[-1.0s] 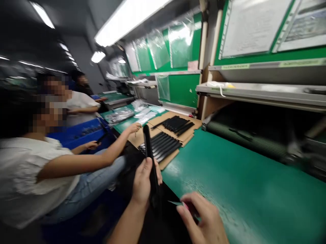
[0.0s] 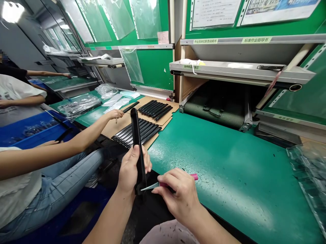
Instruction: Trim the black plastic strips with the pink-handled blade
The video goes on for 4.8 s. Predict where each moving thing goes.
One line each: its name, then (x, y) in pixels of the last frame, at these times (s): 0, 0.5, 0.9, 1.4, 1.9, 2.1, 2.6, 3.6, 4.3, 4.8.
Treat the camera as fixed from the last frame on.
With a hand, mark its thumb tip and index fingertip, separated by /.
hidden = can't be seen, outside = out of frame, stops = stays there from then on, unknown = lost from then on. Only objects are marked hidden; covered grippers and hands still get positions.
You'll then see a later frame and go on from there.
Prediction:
black plastic strip: (138, 150) (142, 155) (150, 158) (144, 154) (144, 153) (146, 156) (142, 160) (139, 164) (159, 166) (165, 167)
pink-handled blade: (170, 182) (175, 188) (178, 183) (176, 197) (172, 184) (173, 187) (174, 187) (179, 190) (192, 152) (205, 146)
left hand: (139, 145)/(145, 156) (144, 144)/(147, 157) (154, 148)/(156, 161) (146, 146)/(150, 156) (149, 144)/(151, 155) (150, 144)/(151, 156) (141, 147)/(148, 148) (139, 149)/(148, 151) (157, 161)/(168, 166) unknown
right hand: (153, 189)/(157, 184) (159, 191)/(162, 191) (161, 185)/(164, 178) (158, 197)/(174, 213) (140, 221)/(166, 195) (138, 223)/(166, 198) (141, 214)/(166, 196) (164, 190)/(165, 175) (180, 148)/(181, 144) (191, 138)/(189, 140)

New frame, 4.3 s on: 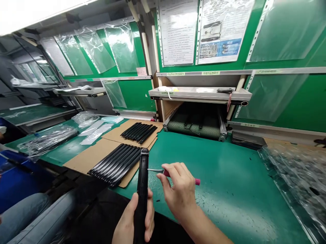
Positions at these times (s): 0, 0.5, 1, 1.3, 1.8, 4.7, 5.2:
black plastic strip: (142, 198) (146, 200) (151, 203) (144, 200) (133, 172) stops
pink-handled blade: (173, 175) (184, 166) (188, 167) (184, 170) (178, 174) hidden hidden
right hand: (161, 173)/(162, 169) (171, 160)/(170, 162) (175, 162)/(172, 166) (171, 165)/(172, 167) (165, 165)/(166, 170) unknown

